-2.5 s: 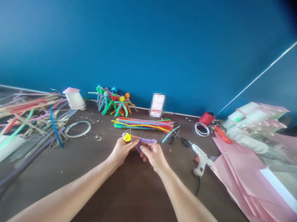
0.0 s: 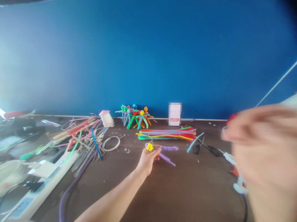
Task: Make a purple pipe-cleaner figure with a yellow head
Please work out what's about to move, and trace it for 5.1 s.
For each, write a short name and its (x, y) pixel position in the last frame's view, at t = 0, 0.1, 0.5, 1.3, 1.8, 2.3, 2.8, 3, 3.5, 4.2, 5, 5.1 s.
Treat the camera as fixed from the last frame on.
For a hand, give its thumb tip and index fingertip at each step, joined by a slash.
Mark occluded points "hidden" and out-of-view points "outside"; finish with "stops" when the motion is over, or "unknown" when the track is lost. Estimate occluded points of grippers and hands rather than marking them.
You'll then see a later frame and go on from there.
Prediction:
purple pipe-cleaner figure with yellow head: (157, 150) (157, 151) (158, 152) (159, 153) (160, 152) (160, 153) (160, 153) (161, 153) (161, 155) stops
left hand: (161, 148)/(160, 147) (162, 148)/(160, 148) (165, 152)/(163, 151) (166, 156)/(163, 151) (163, 151)/(162, 150) (163, 151)/(162, 154) (165, 153)/(163, 153) (165, 153)/(163, 153) (166, 155)/(163, 155) (165, 155)/(163, 153) (166, 156)/(163, 155) (166, 156)/(163, 156)

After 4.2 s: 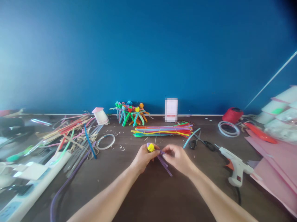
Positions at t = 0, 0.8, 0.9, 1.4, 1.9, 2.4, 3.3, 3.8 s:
right hand: (164, 154)/(162, 155) (165, 154)/(164, 155) (165, 154)/(164, 155) (163, 153)/(164, 156) (163, 152)/(164, 155) (165, 154)/(166, 156) (164, 153)/(163, 155) (167, 148)/(167, 148)

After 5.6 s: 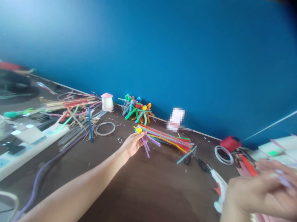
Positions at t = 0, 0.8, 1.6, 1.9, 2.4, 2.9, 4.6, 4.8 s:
purple pipe-cleaner figure with yellow head: (144, 136) (154, 151) (154, 150) (154, 150) (152, 150) (153, 152) (152, 151) (151, 150)
long purple pipe cleaner: (284, 179) (195, 168) (200, 209) (200, 208) (186, 203) (173, 198) (172, 197) (167, 194)
white hot glue gun: (221, 186) (221, 186) (221, 186) (221, 186) (221, 186) (224, 188) hidden (212, 178)
left hand: (145, 133)/(147, 132) (158, 151)/(156, 149) (157, 151)/(154, 148) (157, 150)/(154, 149) (156, 149)/(152, 149) (157, 151)/(153, 151) (156, 151)/(153, 150) (155, 149)/(152, 149)
right hand: (278, 175)/(273, 164) (164, 156)/(162, 158) (161, 155)/(158, 153) (160, 156)/(158, 154) (163, 160)/(164, 159) (215, 191)/(224, 206) unknown

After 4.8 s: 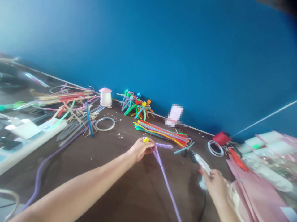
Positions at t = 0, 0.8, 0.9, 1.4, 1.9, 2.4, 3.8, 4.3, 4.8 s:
purple pipe-cleaner figure with yellow head: (152, 144) (153, 147) (154, 148) (154, 148) (153, 148) (153, 148) (158, 155) (158, 151) (154, 146)
long purple pipe cleaner: (167, 183) (150, 185) (152, 186) (165, 188) (157, 188) (162, 188) (174, 140) (178, 144) (192, 178)
left hand: (155, 144)/(153, 143) (158, 149)/(155, 147) (159, 149)/(156, 148) (159, 147)/(157, 148) (158, 149)/(156, 147) (158, 149)/(155, 144) (160, 158)/(160, 153) (163, 153)/(157, 147) (157, 146)/(151, 143)
right hand: (201, 167)/(207, 171) (159, 154)/(159, 150) (159, 154)/(159, 151) (162, 154)/(160, 156) (159, 154)/(158, 155) (159, 154)/(158, 151) (162, 154)/(163, 154) (165, 152)/(166, 153) (159, 153)/(156, 150)

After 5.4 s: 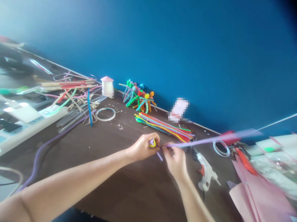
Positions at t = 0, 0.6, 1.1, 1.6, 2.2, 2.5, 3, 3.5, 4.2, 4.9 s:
purple pipe-cleaner figure with yellow head: (157, 147) (157, 147) (158, 149) (159, 152) (158, 147) (156, 142) (156, 141) (155, 144) (159, 151) (159, 149)
long purple pipe cleaner: (209, 140) (194, 133) (196, 135) (182, 140) (181, 140) (211, 169) (188, 178) (169, 183) (179, 136) (182, 138)
left hand: (157, 148)/(157, 146) (160, 149)/(159, 145) (161, 155)/(159, 148) (161, 156)/(159, 150) (163, 151)/(157, 143) (160, 142)/(153, 139) (160, 141)/(155, 138) (153, 144)/(154, 142) (158, 150)/(160, 151) (162, 150)/(158, 145)
right hand: (164, 147)/(162, 147) (164, 148)/(162, 148) (162, 150)/(163, 150) (162, 151)/(164, 153) (165, 147)/(165, 149) (161, 146)/(160, 149) (163, 149)/(160, 144) (162, 148)/(159, 145) (163, 148)/(164, 152) (165, 148)/(167, 148)

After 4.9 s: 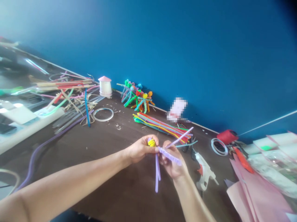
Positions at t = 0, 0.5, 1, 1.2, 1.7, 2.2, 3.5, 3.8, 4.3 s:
purple pipe-cleaner figure with yellow head: (157, 149) (154, 140) (154, 146) (156, 147) (157, 153) (157, 150) (154, 141) (157, 143) (157, 144)
long purple pipe cleaner: (180, 138) (190, 179) (200, 172) (193, 140) (171, 137) (177, 139) (190, 182) (184, 184) (179, 185)
left hand: (160, 150)/(156, 145) (157, 141)/(152, 138) (155, 145)/(155, 144) (156, 149)/(157, 146) (160, 156)/(159, 149) (160, 153)/(158, 146) (157, 142)/(152, 138) (159, 145)/(156, 141) (153, 145)/(156, 143)
right hand: (163, 148)/(165, 148) (160, 148)/(156, 143) (161, 149)/(159, 147) (162, 148)/(161, 150) (162, 152)/(162, 152) (162, 148)/(164, 148) (158, 149)/(154, 146) (160, 150)/(158, 148) (161, 149)/(158, 147)

